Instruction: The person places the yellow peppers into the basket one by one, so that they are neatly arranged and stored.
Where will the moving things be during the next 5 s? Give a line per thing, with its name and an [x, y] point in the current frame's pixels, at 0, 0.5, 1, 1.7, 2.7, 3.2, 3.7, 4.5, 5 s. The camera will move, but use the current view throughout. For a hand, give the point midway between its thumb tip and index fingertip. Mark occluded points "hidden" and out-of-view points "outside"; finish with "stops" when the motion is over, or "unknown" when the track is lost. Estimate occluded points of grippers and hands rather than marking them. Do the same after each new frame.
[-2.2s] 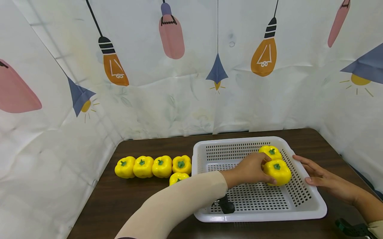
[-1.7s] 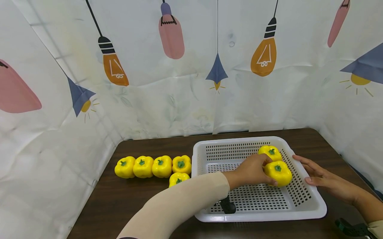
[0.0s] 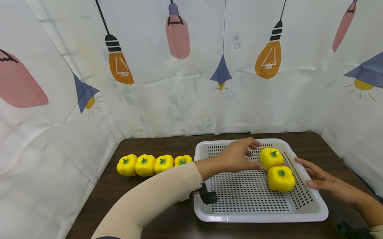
yellow bell pepper: [183, 179] [183, 179] [183, 179] [183, 179] [182, 185] [182, 185] [181, 186] [176, 177] [182, 171]
left hand: [258, 159] [230, 150] [203, 158] [178, 174] [172, 184] [172, 186] [172, 187] [164, 178] [171, 172]

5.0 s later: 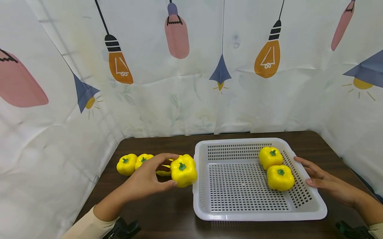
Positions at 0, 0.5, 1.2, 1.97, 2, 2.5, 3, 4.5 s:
yellow bell pepper: [184, 171] [200, 173] [218, 179] [238, 186] [239, 186] [251, 190] [264, 195] [282, 197]
left hand: [171, 172] [188, 173] [208, 179] [228, 186] [229, 186] [242, 190] [255, 195] [275, 199]

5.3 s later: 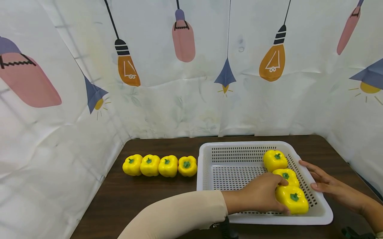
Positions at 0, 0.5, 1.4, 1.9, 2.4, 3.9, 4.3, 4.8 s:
left hand: [287, 202] [288, 203] [288, 204] [285, 202] [276, 192] [180, 158] [156, 155] [142, 155]

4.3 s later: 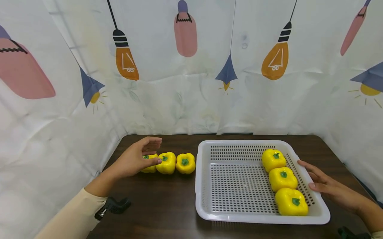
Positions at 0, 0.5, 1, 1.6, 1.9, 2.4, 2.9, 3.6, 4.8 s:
yellow bell pepper: [130, 163] [130, 163] [130, 163] [130, 163] [130, 163] [130, 161] [126, 158] [128, 144] [160, 142]
left hand: [154, 152] [140, 152] [126, 151] [122, 154] [121, 157] [119, 160] [114, 157] [115, 143] [148, 140]

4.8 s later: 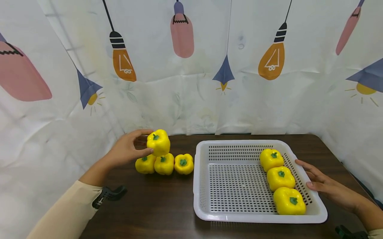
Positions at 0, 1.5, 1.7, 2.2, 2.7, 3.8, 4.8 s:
yellow bell pepper: [159, 143] [197, 145] [200, 144] [211, 145] [218, 144] [233, 146] [245, 152]
left hand: [146, 142] [186, 144] [190, 144] [200, 144] [208, 143] [225, 145] [237, 151]

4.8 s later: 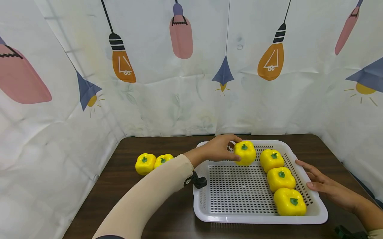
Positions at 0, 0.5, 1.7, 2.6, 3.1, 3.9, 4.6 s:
yellow bell pepper: [245, 153] [249, 156] [252, 160] stops
left hand: [237, 152] [241, 154] [246, 159] [247, 162] [242, 157] [223, 148] [196, 151]

